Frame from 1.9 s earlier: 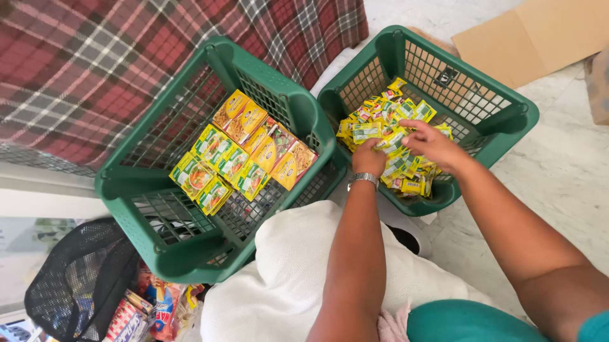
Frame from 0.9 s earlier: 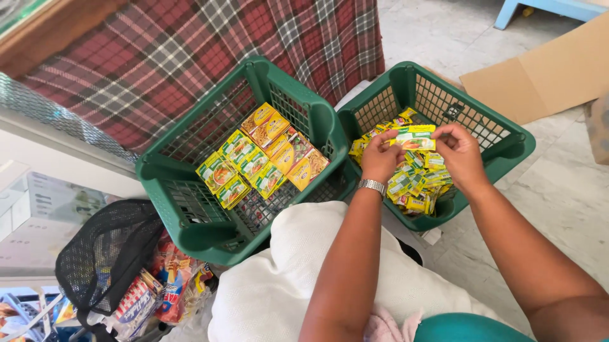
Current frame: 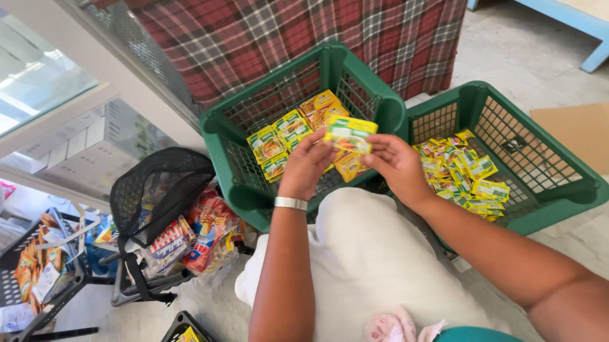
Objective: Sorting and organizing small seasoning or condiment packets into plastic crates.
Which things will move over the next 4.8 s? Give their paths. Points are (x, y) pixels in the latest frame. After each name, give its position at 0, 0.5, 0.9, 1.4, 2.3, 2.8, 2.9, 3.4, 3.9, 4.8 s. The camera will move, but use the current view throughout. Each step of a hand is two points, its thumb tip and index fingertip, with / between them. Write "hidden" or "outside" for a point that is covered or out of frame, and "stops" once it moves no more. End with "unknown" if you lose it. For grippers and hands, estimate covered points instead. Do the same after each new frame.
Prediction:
yellow-green Knorr seasoning packet: (349, 135) (272, 138) (281, 163) stops
left hand: (328, 146)/(329, 132) (258, 152)/(259, 146) (271, 171)/(269, 166) (272, 172)/(273, 165) (314, 143)/(310, 133) (479, 157)/(477, 147) (493, 175)/(491, 171) (448, 207)/(452, 198) (443, 210)/(442, 205) (477, 217)/(469, 187)
right hand: (368, 160)/(368, 141) (286, 144)/(281, 137) (289, 159)/(283, 155) (291, 164)/(284, 161) (413, 144)/(405, 137) (469, 195)/(465, 188) (465, 203)/(465, 197) (469, 200)/(465, 190) (458, 215)/(459, 192) (470, 191)/(467, 194)

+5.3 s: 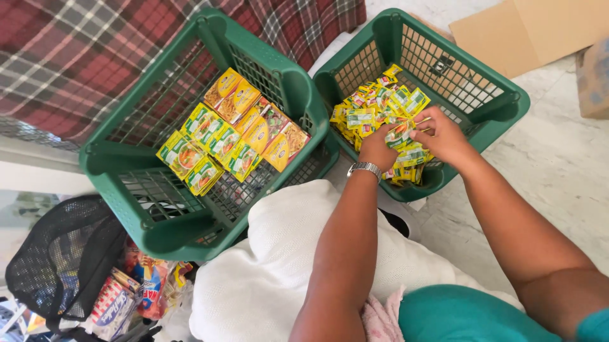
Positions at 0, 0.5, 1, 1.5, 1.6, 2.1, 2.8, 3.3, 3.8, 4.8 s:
yellow-green Knorr seasoning packet: (401, 134) (389, 120) (399, 112) (405, 95) (396, 93) (277, 116) (132, 153) (181, 174) (182, 174) (193, 167)
left hand: (399, 154)/(397, 127) (383, 120)/(377, 109) (393, 130)/(382, 114) (384, 112)/(376, 101) (368, 112)/(367, 99) (248, 144)/(247, 130) (138, 174)/(142, 168) (172, 183)/(178, 175) (170, 186)/(178, 176) (240, 128)/(233, 113)
right hand: (411, 135)/(418, 122) (403, 137)/(403, 127) (417, 112)/(422, 104) (421, 113)/(430, 102) (409, 114)/(418, 105) (300, 136)/(306, 120) (135, 156)/(133, 148) (187, 173)/(175, 172) (201, 174)/(183, 173) (327, 105)/(320, 104)

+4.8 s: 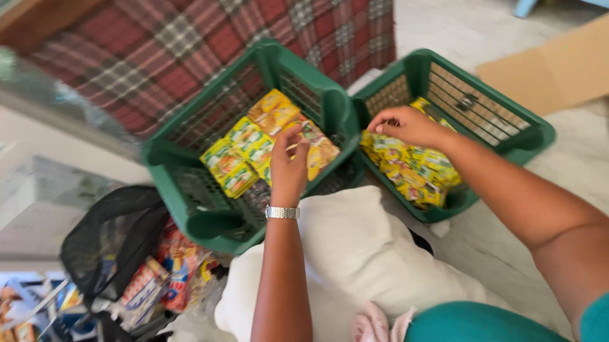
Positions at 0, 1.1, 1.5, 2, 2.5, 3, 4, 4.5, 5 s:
yellow-green Knorr seasoning packet: hidden hidden hidden (410, 178) (400, 155) (408, 151) (260, 156) (230, 180) (231, 189)
left hand: (304, 141)/(298, 129) (409, 193)/(403, 184) (407, 195)/(403, 179) (402, 166)/(399, 156) (390, 152)/(386, 144) (397, 148)/(390, 145) (239, 179)/(237, 171) (219, 192)/(221, 190) (223, 202)/(225, 196)
right hand: (376, 130)/(369, 130) (413, 173)/(410, 155) (411, 168)/(407, 166) (405, 167)/(399, 161) (406, 197)/(399, 180) (421, 159)/(411, 151) (272, 163)/(269, 158) (228, 181)/(218, 178) (244, 195)/(225, 188)

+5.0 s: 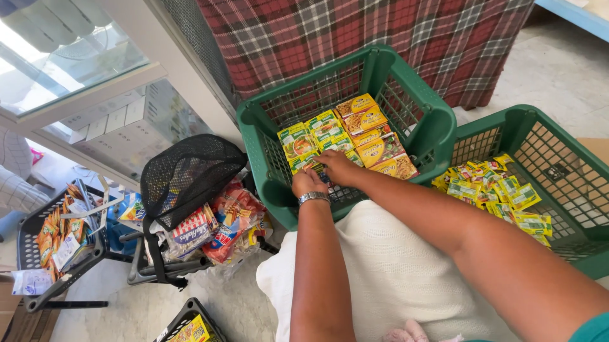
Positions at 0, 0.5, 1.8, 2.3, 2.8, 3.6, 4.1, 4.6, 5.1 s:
yellow-green Knorr seasoning packet: (304, 162) (317, 159) stops
yellow-green Knorr packet with barcode: hidden hidden hidden hidden hidden (525, 194) (556, 172) (542, 127) (373, 111)
left hand: (301, 170)/(304, 165) (302, 172)/(306, 166) (550, 181)/(549, 171) (482, 194)/(478, 186) (494, 193)/(491, 187) (515, 196)/(514, 190) (545, 160)/(548, 155) (525, 119)/(518, 116) (356, 123)/(357, 119)
right hand: (326, 171)/(312, 158) (351, 153)/(344, 137) (493, 229)/(489, 213) (488, 229)/(487, 202) (492, 227)/(490, 206) (538, 197)/(547, 188) (572, 184)/(571, 182) (571, 137)/(571, 142) (392, 107)/(394, 100)

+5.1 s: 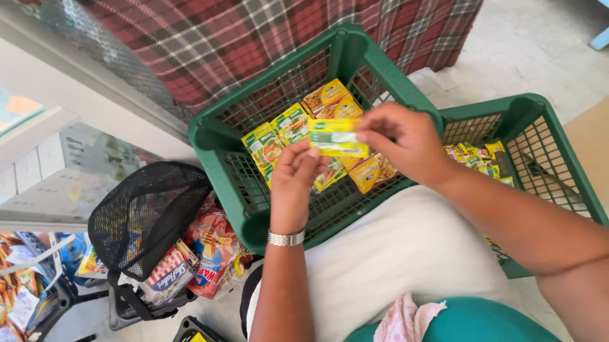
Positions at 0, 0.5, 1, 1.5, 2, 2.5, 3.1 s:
yellow-green Knorr packet with barcode: (338, 138) (303, 156) (312, 180) (299, 186) (300, 182) (318, 158) (315, 174)
left hand: (318, 154)/(318, 144) (307, 172)/(307, 168) (308, 193)/(303, 192) (299, 199)/(284, 196) (302, 197)/(287, 196) (321, 176)/(310, 169) (318, 190)/(309, 178)
right hand: (363, 136)/(365, 127) (301, 145)/(296, 140) (320, 174)/(314, 169) (320, 185)/(303, 181) (313, 178)/(302, 175) (329, 156)/(323, 148) (316, 161)/(306, 146)

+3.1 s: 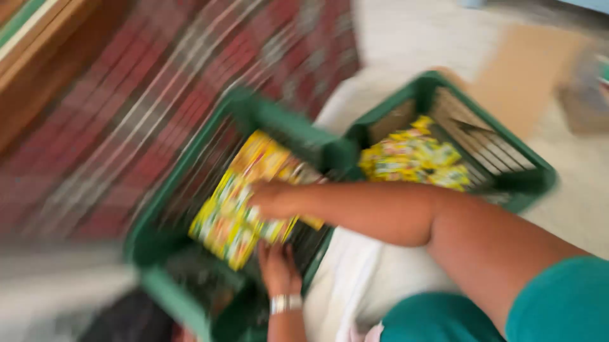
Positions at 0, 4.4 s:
flat brown cardboard sheet: (521, 81) (546, 322)
right hand: (264, 216)/(250, 206) outside

